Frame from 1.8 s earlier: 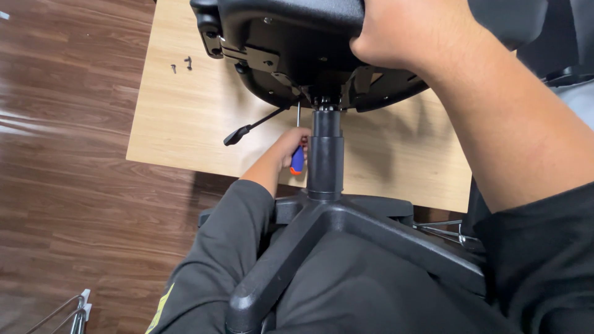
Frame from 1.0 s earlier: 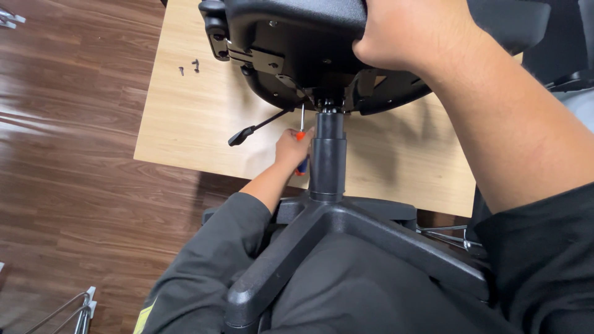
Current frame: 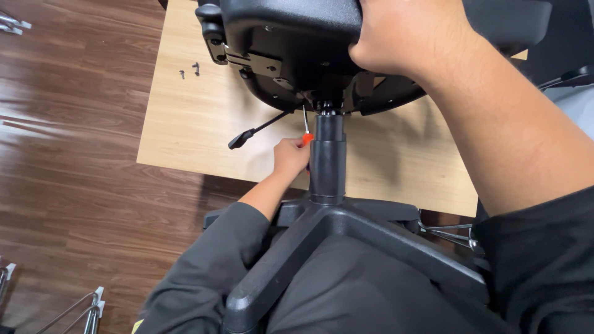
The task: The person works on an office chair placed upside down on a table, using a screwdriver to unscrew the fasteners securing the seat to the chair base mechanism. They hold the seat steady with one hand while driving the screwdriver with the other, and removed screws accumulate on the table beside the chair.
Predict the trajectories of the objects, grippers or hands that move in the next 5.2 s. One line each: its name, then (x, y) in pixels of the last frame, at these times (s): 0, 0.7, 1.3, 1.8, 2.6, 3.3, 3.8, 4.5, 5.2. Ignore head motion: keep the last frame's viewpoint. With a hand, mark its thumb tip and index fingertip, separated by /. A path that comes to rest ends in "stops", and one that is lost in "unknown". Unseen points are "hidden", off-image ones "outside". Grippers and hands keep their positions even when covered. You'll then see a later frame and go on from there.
left hand: (314, 141)/(308, 150) (308, 132)/(300, 142) (308, 132)/(300, 141) (309, 131)/(299, 137) (306, 133)/(299, 142) (311, 132)/(302, 141) (300, 125)/(310, 135) (301, 126)/(312, 139) (296, 127)/(312, 140)

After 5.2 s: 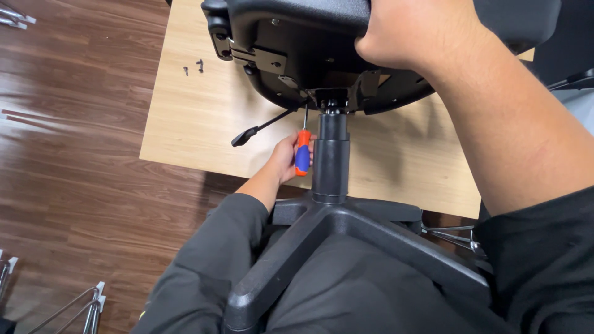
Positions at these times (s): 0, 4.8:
orange and blue screwdriver: (303, 141) (352, 84)
black office chair: (332, 92) (354, 96)
right hand: (377, 35)/(384, 13) (365, 91)/(376, 79)

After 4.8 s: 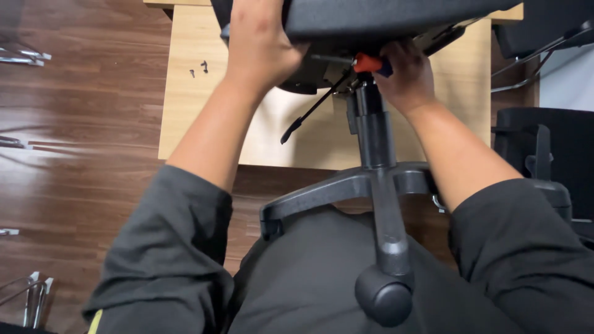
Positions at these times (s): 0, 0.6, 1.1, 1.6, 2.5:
orange and blue screwdriver: (362, 63) (357, 102) (363, 89) (364, 90) (322, 154)
black office chair: (366, 74) (354, 66) (383, 58) (375, 64) (370, 58)
right hand: (375, 69)/(384, 56) (359, 105)/(368, 98) (362, 104)/(383, 87) (365, 99)/(384, 89) (324, 161)/(333, 158)

